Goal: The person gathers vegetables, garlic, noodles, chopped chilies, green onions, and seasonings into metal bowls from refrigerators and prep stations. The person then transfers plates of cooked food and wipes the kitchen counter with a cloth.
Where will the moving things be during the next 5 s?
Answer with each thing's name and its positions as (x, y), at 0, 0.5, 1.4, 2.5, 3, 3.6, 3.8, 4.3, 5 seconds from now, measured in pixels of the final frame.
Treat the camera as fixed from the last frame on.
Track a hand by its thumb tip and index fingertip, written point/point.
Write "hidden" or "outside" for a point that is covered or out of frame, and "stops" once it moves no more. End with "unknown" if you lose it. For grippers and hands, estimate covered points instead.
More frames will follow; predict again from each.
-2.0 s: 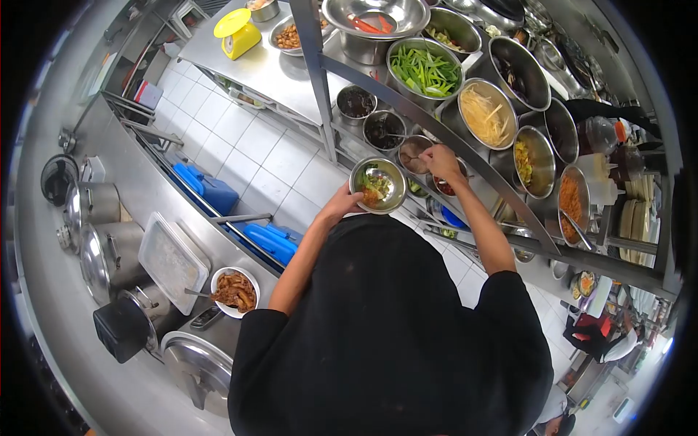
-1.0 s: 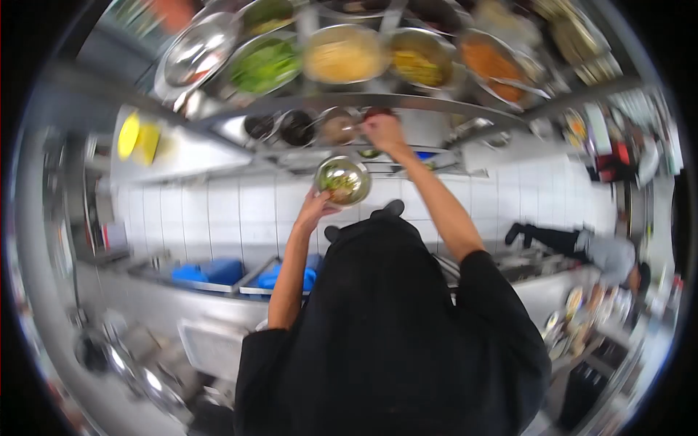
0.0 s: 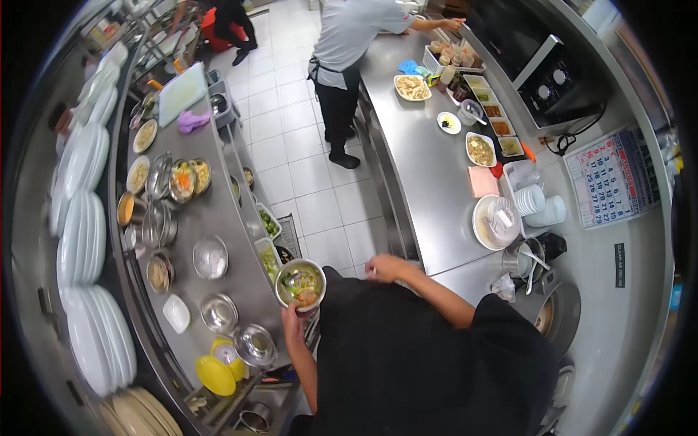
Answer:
small steel bowl of chopped greens: (300, 286) (283, 178) (295, 155) (256, 182) (252, 165) (250, 159) (249, 158) (247, 157) (241, 133)
left hand: (297, 302)/(294, 291) (278, 191)/(278, 187) (292, 163)/(293, 165) (250, 191)/(250, 192) (248, 173)/(249, 177) (245, 166)/(245, 174) (245, 166)/(245, 173) (246, 165)/(244, 169) (242, 142)/(241, 143)
right hand: (373, 273)/(374, 270) (480, 88)/(481, 88) (476, 90)/(478, 91) (248, 142)/(243, 143) (208, 161)/(206, 161) (209, 159)/(207, 159) (210, 157)/(208, 158) (221, 142)/(219, 143) (233, 130)/(231, 128)

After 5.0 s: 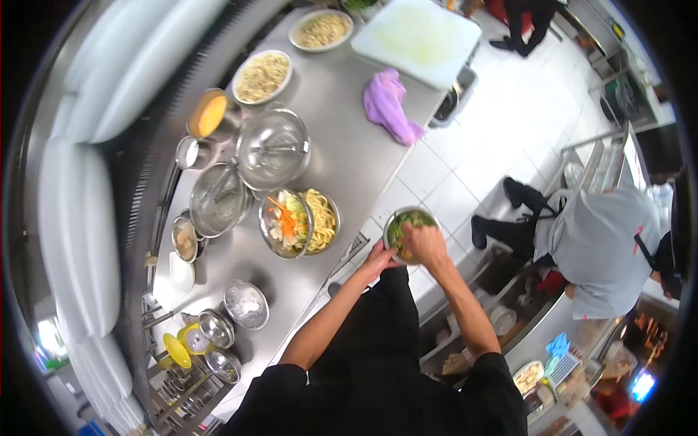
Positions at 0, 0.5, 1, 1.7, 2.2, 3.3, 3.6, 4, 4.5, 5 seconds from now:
small steel bowl of chopped greens: (409, 232) (365, 292) (322, 358) (313, 390) (357, 296) (355, 126) (336, 121) stops
purple cloth: (390, 107) (383, 97) (352, 192) (289, 354) (391, 166) (374, 93) stops
white oval plate of fried rice: (321, 31) (321, 31) (321, 31) (321, 31) hidden hidden hidden (352, 64) (333, 132) (356, 246)
white oval plate of fried rice: (262, 77) hidden hidden hidden hidden hidden hidden hidden hidden (240, 66)
left hand: (396, 249)/(395, 236) (350, 313)/(348, 297) (325, 378)/(323, 369) (321, 404)/(319, 395) (341, 322)/(335, 306) (370, 145)/(356, 145) (374, 106)/(360, 96) (348, 69)/(338, 62) (371, 163)/(343, 163) (413, 233)/(387, 249)
right hand: (405, 239)/(406, 230) (371, 109)/(373, 85) (355, 213)/(343, 200) (300, 352)/(287, 349) (386, 172)/(383, 151) (321, 32)/(317, 38) (349, 21)/(346, 24) (374, 30)/(366, 40) (312, 68)/(315, 69) (254, 75)/(251, 82)

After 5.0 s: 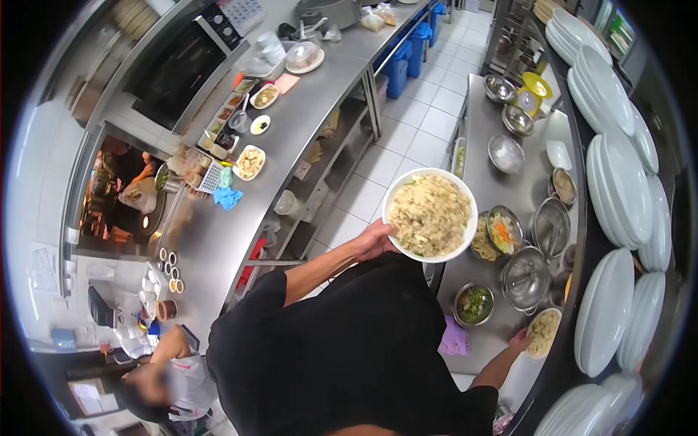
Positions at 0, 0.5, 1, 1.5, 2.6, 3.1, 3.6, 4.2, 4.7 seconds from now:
purple cloth: (454, 338) (454, 338) (454, 338) (454, 338) (454, 338) (460, 335) (492, 366) (507, 397) (529, 371)
white oval plate of fried rice: (430, 215) (338, 126) (295, 107) (277, 118) (287, 121) stops
white oval plate of fried rice: (543, 332) (521, 359) (459, 191) (332, 82) (306, 89) stops
left hand: (400, 234)/(409, 218) (328, 155)/(333, 144) (293, 125)/(296, 121) (280, 136)/(283, 136) (408, 127)/(410, 131) (462, 230)/(454, 231) (451, 231)/(444, 231) (454, 253)/(449, 242) (453, 255)/(448, 244)
right hand: (530, 329)/(532, 322) (500, 376)/(502, 370) (448, 232)/(454, 231) (344, 93)/(346, 92) (449, 225)/(443, 227) (447, 334)/(455, 344) (485, 361)/(497, 370) (518, 392)/(519, 398) (534, 370)/(537, 370)

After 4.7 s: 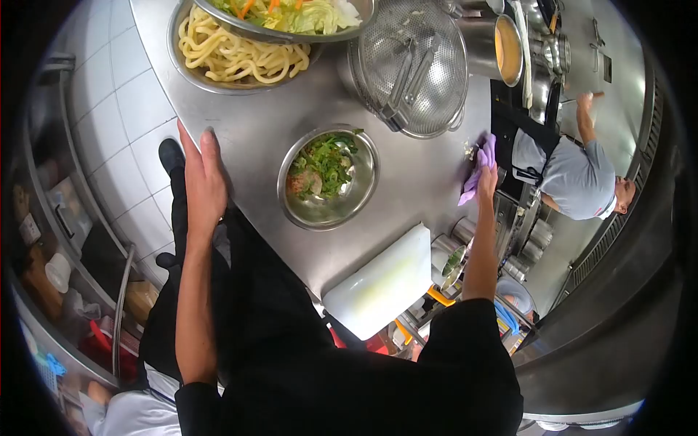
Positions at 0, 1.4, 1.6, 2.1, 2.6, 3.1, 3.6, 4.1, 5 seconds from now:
small steel bowl of chopped greens: (328, 178) (403, 214) (438, 214) (483, 151) (473, 137) stops
purple cloth: (478, 169) (458, 138) (476, 190) (468, 189) (461, 187) (364, 201) (417, 186) (276, 259) (361, 241)
left hand: (208, 133)/(185, 113) (360, 226)/(361, 192) (407, 224)/(406, 192) (465, 157)/(456, 139) (457, 171)/(443, 155) (218, 257)/(242, 249) (264, 242)/(285, 260) (274, 232)/(293, 250) (134, 229)/(148, 234)
right hand: (485, 167)/(486, 161) (467, 148)/(464, 136) (468, 182)/(464, 172) (453, 178)/(456, 168) (457, 193)/(470, 186) (388, 216)/(396, 190) (416, 203)/(431, 183) (292, 270)/(292, 251) (247, 89)/(257, 75)

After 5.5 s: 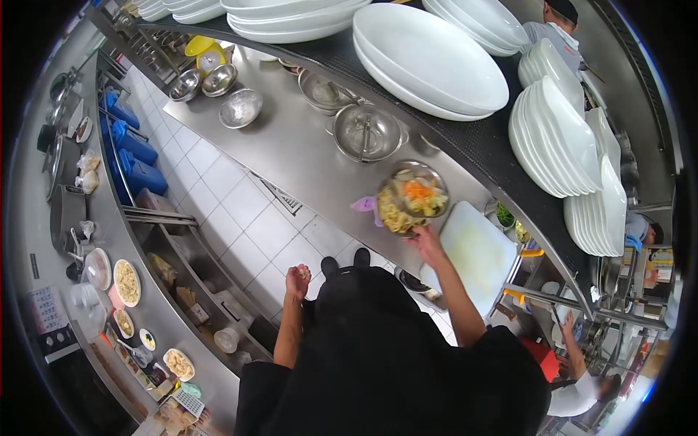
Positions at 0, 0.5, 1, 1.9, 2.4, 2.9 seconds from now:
small steel bowl of chopped greens: (431, 132) (431, 132) (393, 140) (315, 162) (314, 154) (314, 154)
stacked steel bowls of noodles and vegetables: (412, 198) (465, 172) stops
steel bowl with white powder residue: (240, 108) (240, 108) (240, 108) (240, 108) (245, 109) (419, 260)
left hand: (295, 266)/(301, 265) (302, 273)/(308, 272) (306, 292)/(309, 292) (239, 257)/(241, 255) (207, 256)/(209, 256) (281, 222)/(281, 232)
right hand: (414, 226)/(411, 219) (466, 180)/(462, 173) (436, 144)/(428, 145) (321, 180)/(318, 182) (249, 121)/(258, 123) (439, 264)/(442, 251)

